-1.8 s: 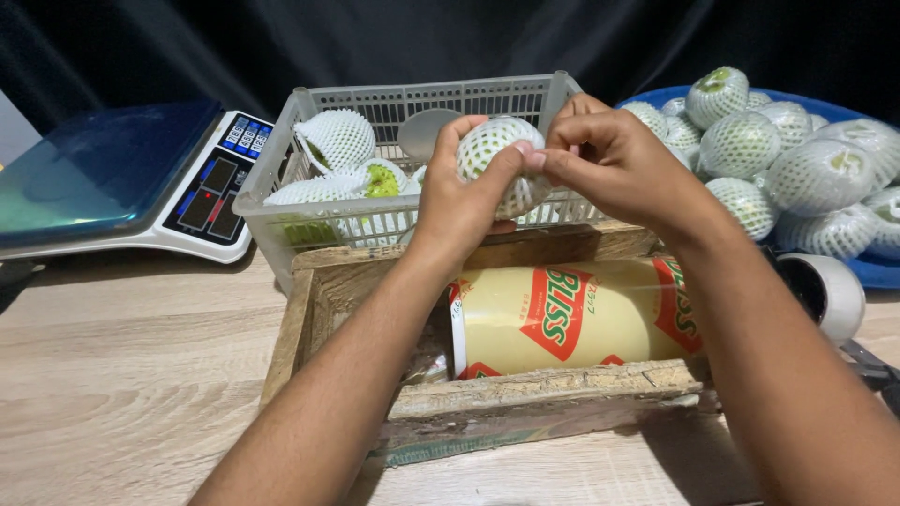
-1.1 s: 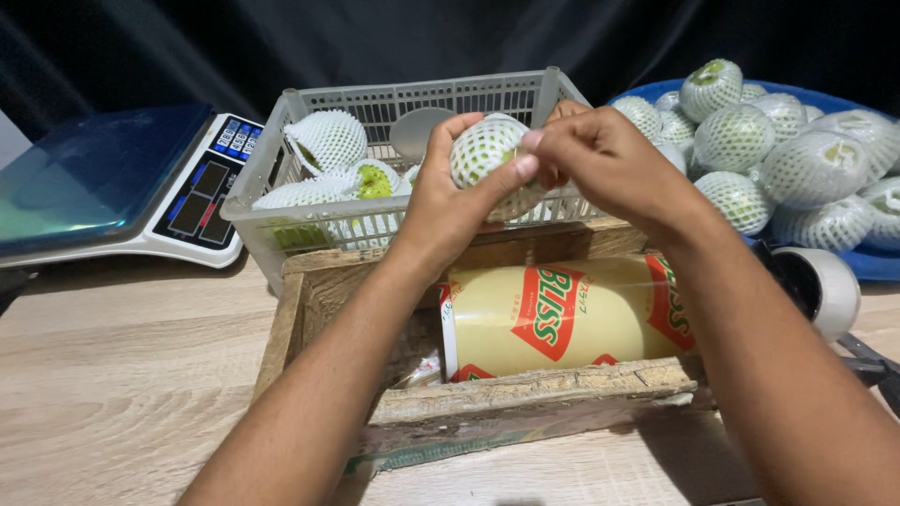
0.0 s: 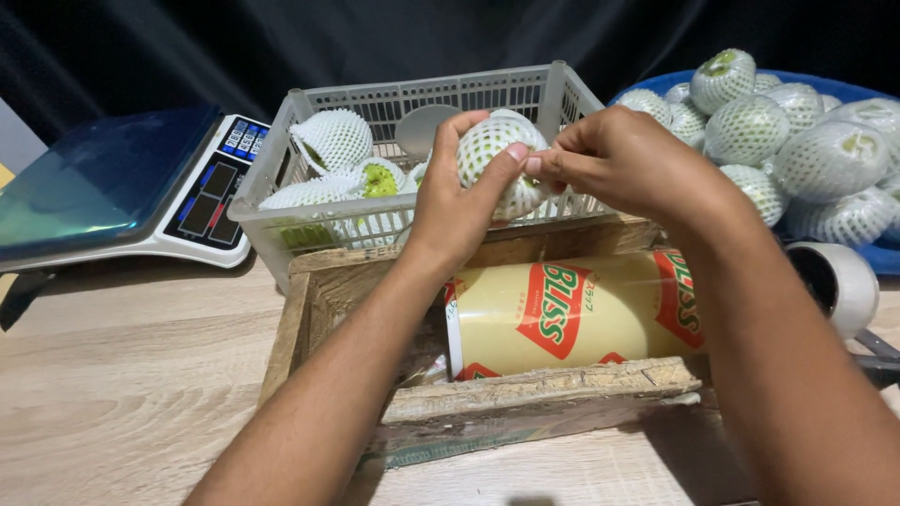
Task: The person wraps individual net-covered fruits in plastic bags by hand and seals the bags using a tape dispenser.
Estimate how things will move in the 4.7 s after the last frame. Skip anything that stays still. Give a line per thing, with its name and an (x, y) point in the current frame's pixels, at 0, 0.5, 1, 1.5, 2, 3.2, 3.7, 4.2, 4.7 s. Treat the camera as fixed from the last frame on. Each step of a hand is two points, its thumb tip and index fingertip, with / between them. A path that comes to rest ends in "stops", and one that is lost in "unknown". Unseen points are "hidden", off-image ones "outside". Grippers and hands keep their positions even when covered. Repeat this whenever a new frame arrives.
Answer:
plastic-wrapped guava in white foam net: (502, 166) (495, 163) (497, 166) (499, 163) (486, 154) (530, 137) (525, 150) (515, 149) (510, 152)
left hand: (520, 143)/(484, 115) (498, 134)/(476, 116) (493, 134)/(481, 115) (459, 124)/(468, 117) (418, 116)/(449, 102) (541, 198)/(496, 84) (527, 207)/(497, 98) (517, 207)/(487, 106) (513, 215)/(472, 106)
right hand: (534, 159)/(550, 194) (532, 149)/(553, 193) (510, 135)/(527, 182) (511, 138)/(524, 176) (510, 192)/(524, 166) (541, 165)/(521, 84) (522, 172)/(517, 100) (506, 195)/(513, 86) (502, 201)/(511, 106)

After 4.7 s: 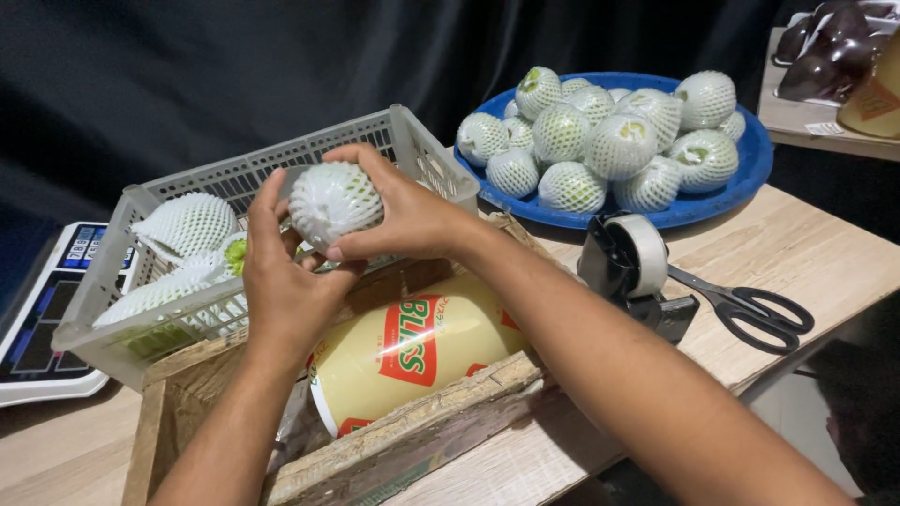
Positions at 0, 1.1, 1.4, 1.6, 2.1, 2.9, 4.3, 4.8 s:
plastic-wrapped guava in white foam net: (335, 207) (483, 129) (472, 139) (482, 126) (489, 126) (493, 138) (480, 141) (480, 141)
large guava in loose white foam net: (188, 228) (188, 228) (188, 228) (188, 228) (188, 228) (188, 228) (188, 228) (217, 242)
left hand: (358, 262)/(283, 174) (479, 179)/(456, 129) (471, 184)/(447, 146) (472, 176)/(452, 127) (478, 175)/(467, 137) (481, 173)/(491, 135) (308, 189)/(296, 154) (239, 242)/(211, 226)
right hand: (336, 254)/(325, 165) (494, 160)/(472, 104) (487, 168)/(470, 114) (492, 156)/(495, 113) (512, 171)/(503, 111) (517, 172)/(501, 129) (345, 200)/(326, 156) (233, 239)/(241, 209)

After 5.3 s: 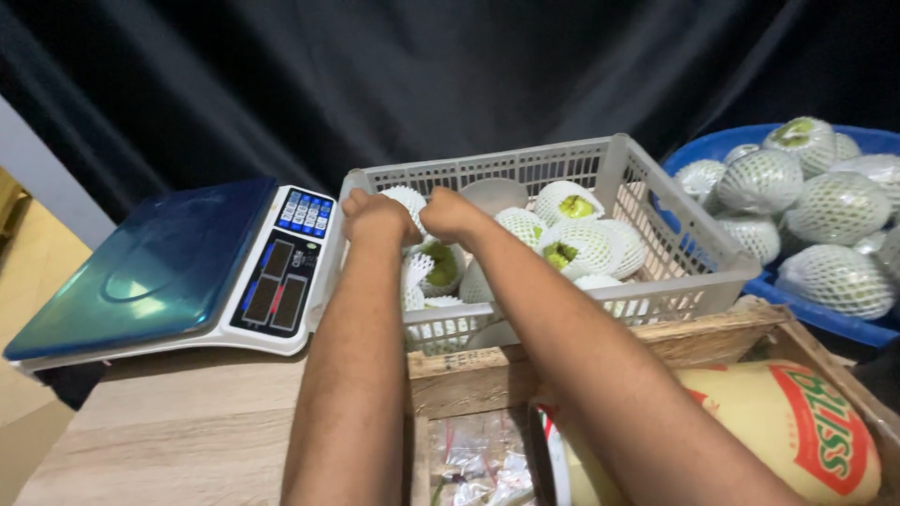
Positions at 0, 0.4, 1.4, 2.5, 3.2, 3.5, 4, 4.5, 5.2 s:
large guava in loose white foam net: (398, 214) (398, 208) (422, 206) (537, 221) (545, 232) (551, 232) (558, 235) (565, 234) (557, 196)
left hand: (411, 235)/(374, 207) (408, 214)/(371, 190) (437, 209)/(385, 181) (494, 192)/(482, 164) (451, 176)/(506, 181) (452, 175)/(508, 185) (464, 177)/(511, 190) (464, 171)/(512, 189) (492, 199)/(463, 172)
right hand: (417, 214)/(434, 202) (416, 212)/(430, 196) (428, 210)/(443, 209) (543, 236)/(542, 165) (529, 258)/(523, 175) (558, 233)/(523, 179) (533, 242)/(524, 185) (548, 239)/(525, 183) (550, 229)/(524, 177)

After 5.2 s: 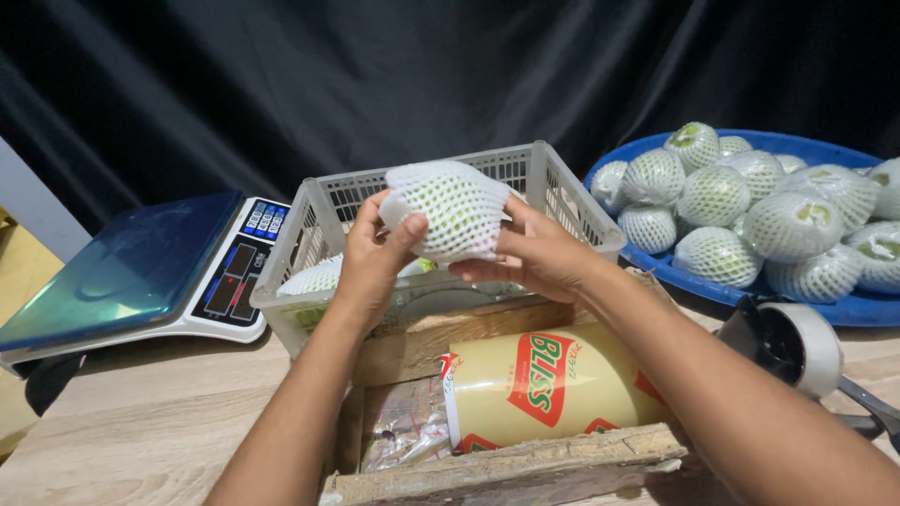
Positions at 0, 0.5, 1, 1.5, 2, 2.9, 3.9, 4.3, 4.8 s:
large guava in loose white foam net: (444, 212) (427, 214) (452, 210) (460, 201) (463, 197) (468, 196) (447, 212) (441, 218) (441, 219)
left hand: (424, 216)/(405, 193) (389, 196)/(401, 187) (420, 206)/(392, 183) (434, 236)/(410, 175) (439, 229)/(444, 224) (451, 244)/(448, 236) (467, 268)/(403, 175) (450, 260)/(402, 174) (456, 264)/(405, 172)
right hand: (477, 242)/(458, 195) (466, 244)/(492, 200) (463, 255)/(473, 184) (453, 222)/(471, 176) (452, 214)/(477, 172) (470, 201)/(493, 177) (484, 173)/(458, 203) (478, 216)/(453, 206) (476, 221)/(449, 202)

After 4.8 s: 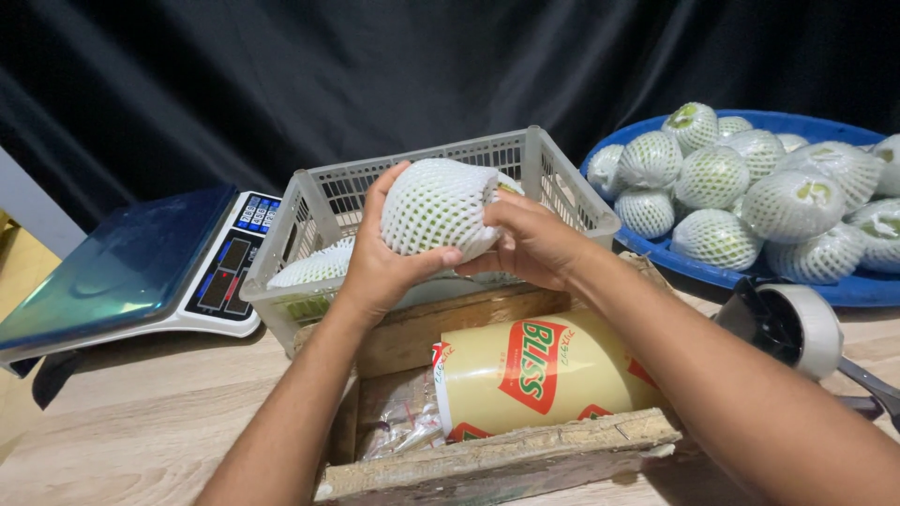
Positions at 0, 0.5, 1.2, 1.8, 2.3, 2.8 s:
large guava in loose white foam net: (439, 212) (452, 217) (451, 214) (453, 204) (456, 197) (457, 197)
left hand: (456, 258)/(401, 165) (461, 265)/(419, 163) (461, 243)/(417, 167) (444, 223)/(418, 181) (429, 202)/(421, 187) (417, 196)/(427, 197)
right hand: (475, 213)/(447, 195) (486, 176)/(449, 198) (479, 167)/(444, 199) (462, 224)/(474, 153) (458, 228)/(480, 155) (455, 226)/(480, 144)

